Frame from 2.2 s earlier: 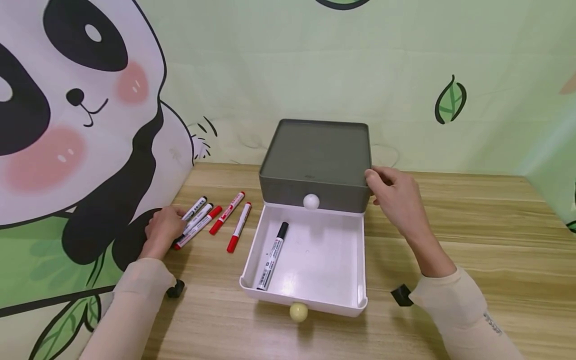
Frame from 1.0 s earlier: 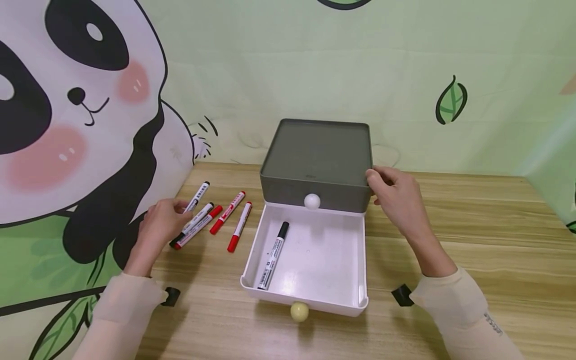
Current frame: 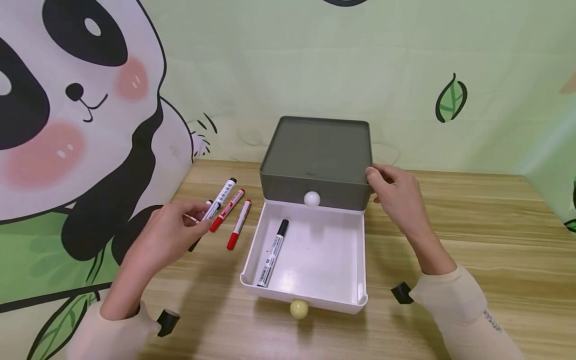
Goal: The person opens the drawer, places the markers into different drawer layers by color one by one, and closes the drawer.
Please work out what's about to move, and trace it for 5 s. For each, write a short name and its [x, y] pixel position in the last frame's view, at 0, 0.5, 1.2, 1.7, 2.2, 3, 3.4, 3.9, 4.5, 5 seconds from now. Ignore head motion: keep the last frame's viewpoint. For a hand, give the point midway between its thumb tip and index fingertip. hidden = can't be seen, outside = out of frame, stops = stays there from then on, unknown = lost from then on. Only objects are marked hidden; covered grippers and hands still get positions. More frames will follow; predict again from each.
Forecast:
white marker with black cap: [212, 213] [232, 227] [262, 241] [281, 244] [284, 244] [286, 254] stops
left hand: [214, 214] [233, 229] [261, 241] [278, 246] [282, 247] [272, 227] [246, 208] [212, 193] [199, 193] [194, 196]

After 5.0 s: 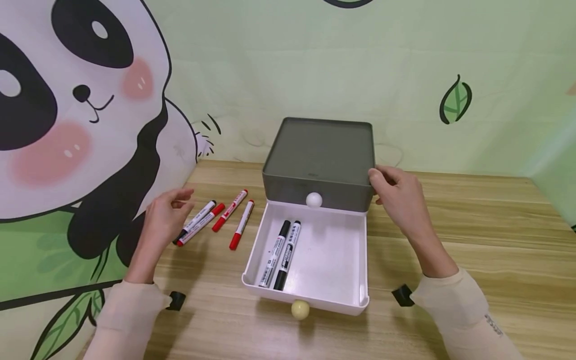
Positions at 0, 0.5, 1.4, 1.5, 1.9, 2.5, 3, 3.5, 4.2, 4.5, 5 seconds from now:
white marker with black cap: [195, 222] [195, 222] [195, 222] [195, 222] [196, 220] [195, 218] [192, 216] [192, 207] [211, 205] [219, 207] [227, 214]
left hand: [197, 196] [194, 203] [196, 217] [196, 217] [196, 218] [197, 219] [197, 215] [197, 208] [216, 206] [223, 208] [231, 216]

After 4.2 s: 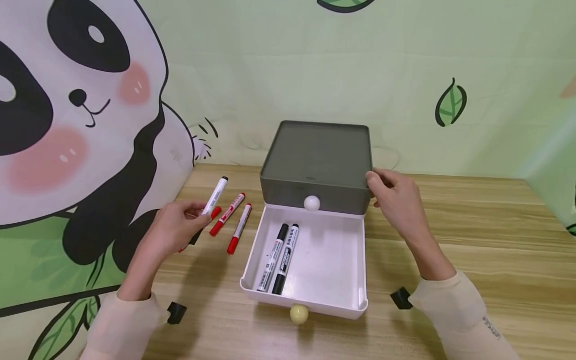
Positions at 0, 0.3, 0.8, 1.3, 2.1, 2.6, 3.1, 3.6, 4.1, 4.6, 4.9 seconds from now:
white marker with black cap: [209, 209] [217, 212] [225, 218] [244, 232] [282, 252] [295, 255] [297, 254] [295, 261] stops
left hand: [214, 210] [220, 212] [229, 220] [248, 233] [282, 255] [292, 259] [293, 259] [293, 250] [291, 256] [294, 273] [298, 287]

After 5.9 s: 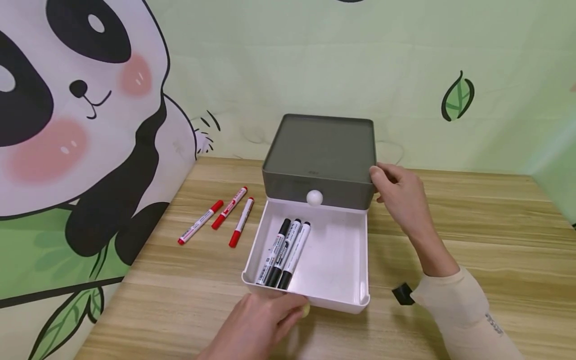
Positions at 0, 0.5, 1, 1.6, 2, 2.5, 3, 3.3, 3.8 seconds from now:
white drawer with yellow knob: [310, 257] [310, 256] [311, 253] [311, 245] [312, 241] [312, 235] [314, 231] [314, 228] [315, 223]
left hand: [303, 302] [302, 305] [303, 296] [305, 284] [304, 276] [306, 264] [306, 252] [306, 245] [308, 236]

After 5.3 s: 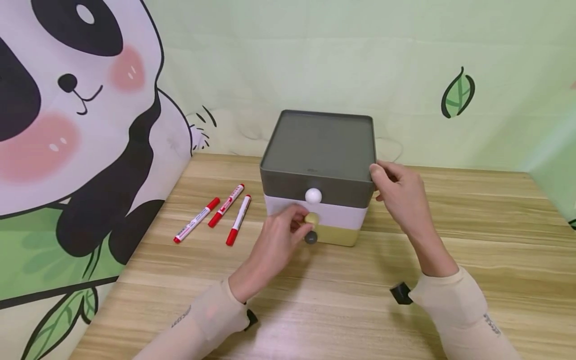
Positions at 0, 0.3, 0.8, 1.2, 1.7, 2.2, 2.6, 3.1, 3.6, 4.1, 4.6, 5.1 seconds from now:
yellow drawer with gray knob: [319, 235] [319, 235] [316, 235] [316, 235] [316, 235] [313, 243] [311, 252] [310, 263] [308, 270] stops
left hand: [307, 218] [304, 224] [307, 231] [310, 232] [311, 234] [309, 251] [308, 270] [302, 291] [300, 307] [301, 316] [296, 301] [278, 264]

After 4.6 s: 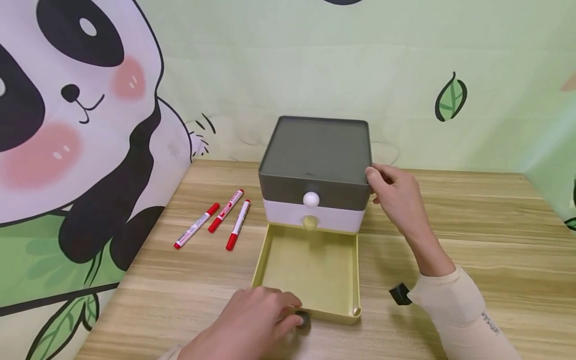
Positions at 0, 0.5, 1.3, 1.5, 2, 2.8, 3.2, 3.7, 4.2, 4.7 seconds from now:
left hand: [296, 305] [278, 267] [234, 220] [232, 216] [235, 207] [240, 212] stops

